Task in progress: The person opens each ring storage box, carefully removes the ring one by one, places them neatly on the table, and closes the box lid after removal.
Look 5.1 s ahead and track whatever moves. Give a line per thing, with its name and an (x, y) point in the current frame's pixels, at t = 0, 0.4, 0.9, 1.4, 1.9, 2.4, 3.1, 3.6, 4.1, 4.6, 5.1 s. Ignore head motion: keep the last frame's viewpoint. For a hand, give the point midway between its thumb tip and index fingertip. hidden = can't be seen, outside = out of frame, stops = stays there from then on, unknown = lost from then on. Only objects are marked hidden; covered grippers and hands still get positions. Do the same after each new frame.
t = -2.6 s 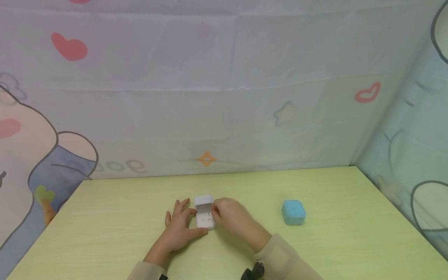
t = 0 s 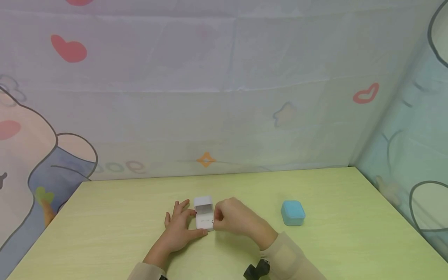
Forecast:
small silver ring: (214, 222) (213, 225) (212, 228) (212, 231) (211, 235) (210, 237) (209, 244) (208, 249) stops
right hand: (218, 219) (217, 222) (216, 224) (216, 226) (214, 229) (213, 230) (213, 236) (214, 239) stops

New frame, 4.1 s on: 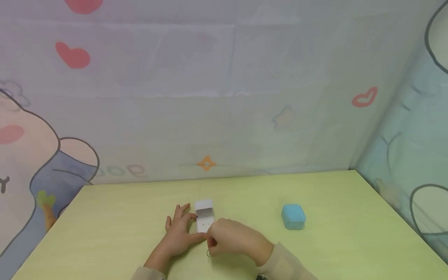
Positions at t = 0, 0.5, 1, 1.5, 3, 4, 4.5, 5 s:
small silver ring: (209, 254) (210, 254) (210, 254) (208, 261) (206, 272) stops
right hand: (214, 244) (215, 244) (215, 245) (211, 248) (208, 261) (208, 262) (204, 256) (202, 244)

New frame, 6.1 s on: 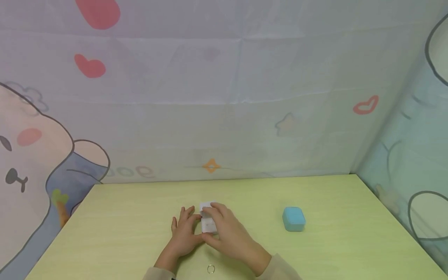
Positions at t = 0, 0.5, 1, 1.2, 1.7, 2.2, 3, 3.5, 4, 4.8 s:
right hand: (203, 217) (206, 212) (208, 212) (209, 211) (212, 207) (212, 201) stops

